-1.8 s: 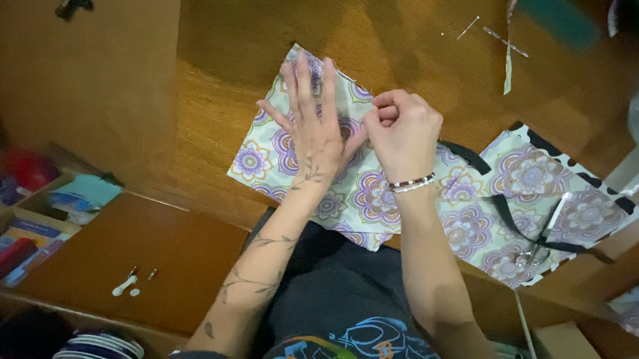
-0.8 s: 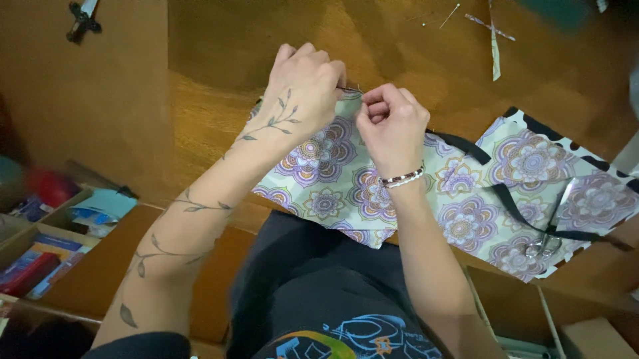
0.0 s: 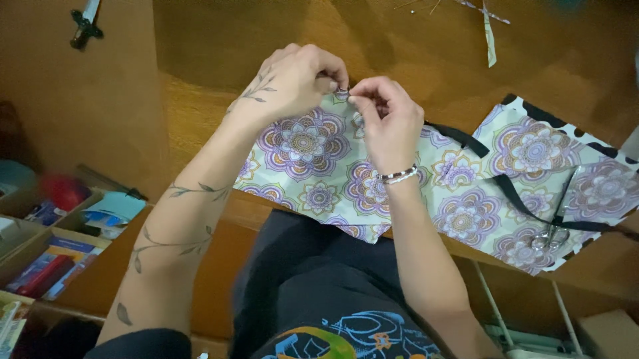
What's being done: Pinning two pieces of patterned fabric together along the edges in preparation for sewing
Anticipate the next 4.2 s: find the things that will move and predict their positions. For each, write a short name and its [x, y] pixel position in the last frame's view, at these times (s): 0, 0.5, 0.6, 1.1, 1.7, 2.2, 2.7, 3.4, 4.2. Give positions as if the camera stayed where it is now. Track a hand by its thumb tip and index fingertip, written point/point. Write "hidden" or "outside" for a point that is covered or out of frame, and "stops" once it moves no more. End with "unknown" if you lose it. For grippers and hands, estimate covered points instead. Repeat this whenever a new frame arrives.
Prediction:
floral mandala fabric panel: [332, 158] [328, 147] [332, 143] stops
black zipper strip: [459, 137] [411, 107] [412, 106] [401, 115] [401, 110] [401, 107] [402, 107] hidden hidden
left hand: [329, 85]/[339, 92] [307, 66]/[319, 55] [327, 97]/[338, 81] [342, 109]/[342, 87] [353, 123]/[347, 90] [354, 138]/[359, 100] [366, 147]/[372, 106] [381, 163]/[383, 108] [384, 168]/[386, 112]
right hand: [354, 95]/[351, 98] [423, 115]/[426, 115] [421, 113]/[426, 113] [382, 114]/[396, 101] [390, 112]/[393, 111] [398, 114]/[405, 104] [405, 113]/[408, 107] [406, 121]/[410, 110] [408, 121]/[413, 112]

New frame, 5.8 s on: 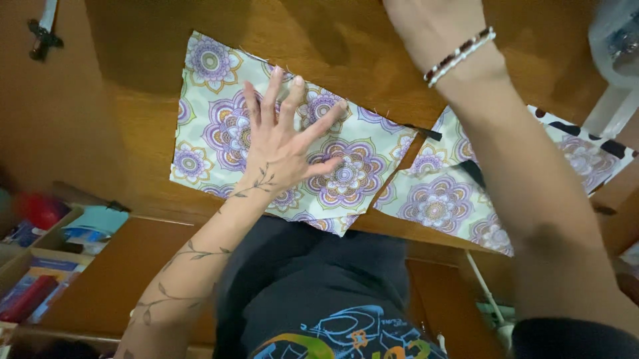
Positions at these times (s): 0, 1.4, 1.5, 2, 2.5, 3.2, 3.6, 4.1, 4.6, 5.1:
black zipper strip: [427, 133] [427, 133] [427, 133] [427, 133] [427, 133] [427, 133] [427, 133] [427, 133] [411, 111] [405, 108]
left hand: [350, 158]/[344, 103] [349, 148]/[346, 103] [348, 147]/[346, 103] [345, 149]/[340, 99] [343, 144]/[337, 98] [340, 146]/[335, 100] [336, 144]/[333, 102] [338, 144]/[337, 102] [341, 139]/[336, 95] [356, 134]/[363, 111]

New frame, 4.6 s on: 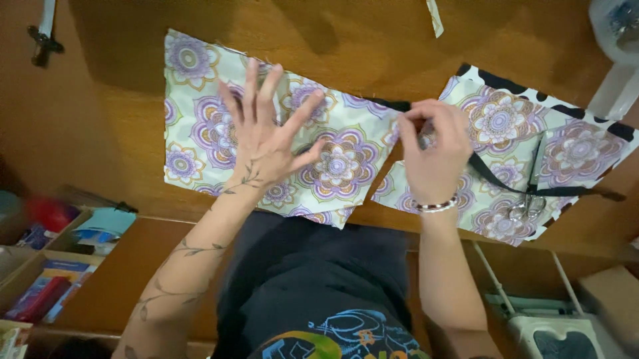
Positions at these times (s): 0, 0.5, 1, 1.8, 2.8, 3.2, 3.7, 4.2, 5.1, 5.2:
black zipper strip: [397, 105] [386, 102] [375, 107] [381, 111] [388, 118] [404, 114] stops
left hand: [330, 136]/[322, 91] [345, 130]/[350, 107] [345, 134]/[347, 101] [350, 149]/[352, 106] [356, 155]/[362, 109] [356, 154]/[364, 108] [362, 155]/[373, 109] [366, 155]/[376, 108] [360, 155]/[365, 106] [361, 155]/[366, 106]
right hand: [401, 112]/[406, 114] [379, 119]/[390, 95] [382, 119]/[387, 111] [393, 122]/[395, 117] [406, 117]/[398, 125] [390, 121]/[395, 119] [405, 119]/[410, 120] [415, 117]/[417, 122] stops

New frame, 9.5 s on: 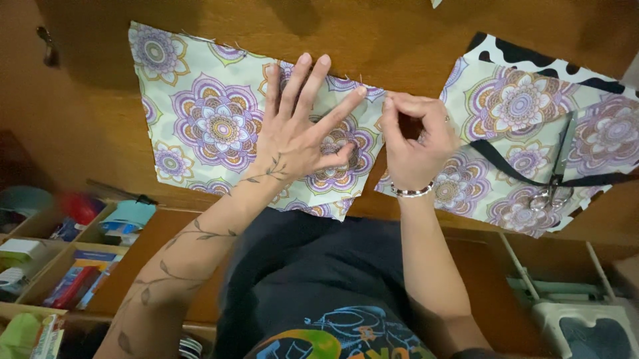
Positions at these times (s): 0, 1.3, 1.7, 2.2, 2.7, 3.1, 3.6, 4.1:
left hand: [358, 138]/[365, 90] [353, 142]/[364, 91] [353, 140]/[364, 92] [350, 142]/[361, 94] [345, 139]/[357, 93] [349, 139]/[352, 110] [347, 138]/[350, 111] [363, 146]/[374, 97]
right hand: [390, 97]/[395, 106] [392, 100]/[395, 105] [393, 101]/[392, 96] [390, 100]/[384, 96] [382, 98]/[389, 88] [358, 104]/[389, 108] [370, 97]/[387, 109] [398, 110]/[389, 99]

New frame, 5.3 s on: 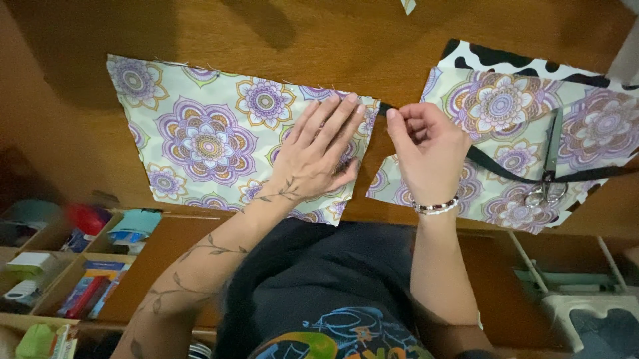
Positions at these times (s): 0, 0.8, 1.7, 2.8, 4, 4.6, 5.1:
floral mandala fabric panel: [245, 142] [246, 141] [245, 140] [240, 154] outside outside outside
black zipper strip: [386, 109] [389, 107] [384, 114] [372, 143] outside outside hidden
left hand: [360, 156]/[368, 109] [338, 154]/[326, 101] [345, 146]/[343, 108] [346, 144]/[347, 139] outside outside [164, 342]/[143, 338]
right hand: [393, 110]/[397, 116] [355, 126]/[349, 110] [371, 109]/[375, 98] [369, 156]/[405, 102] outside outside outside

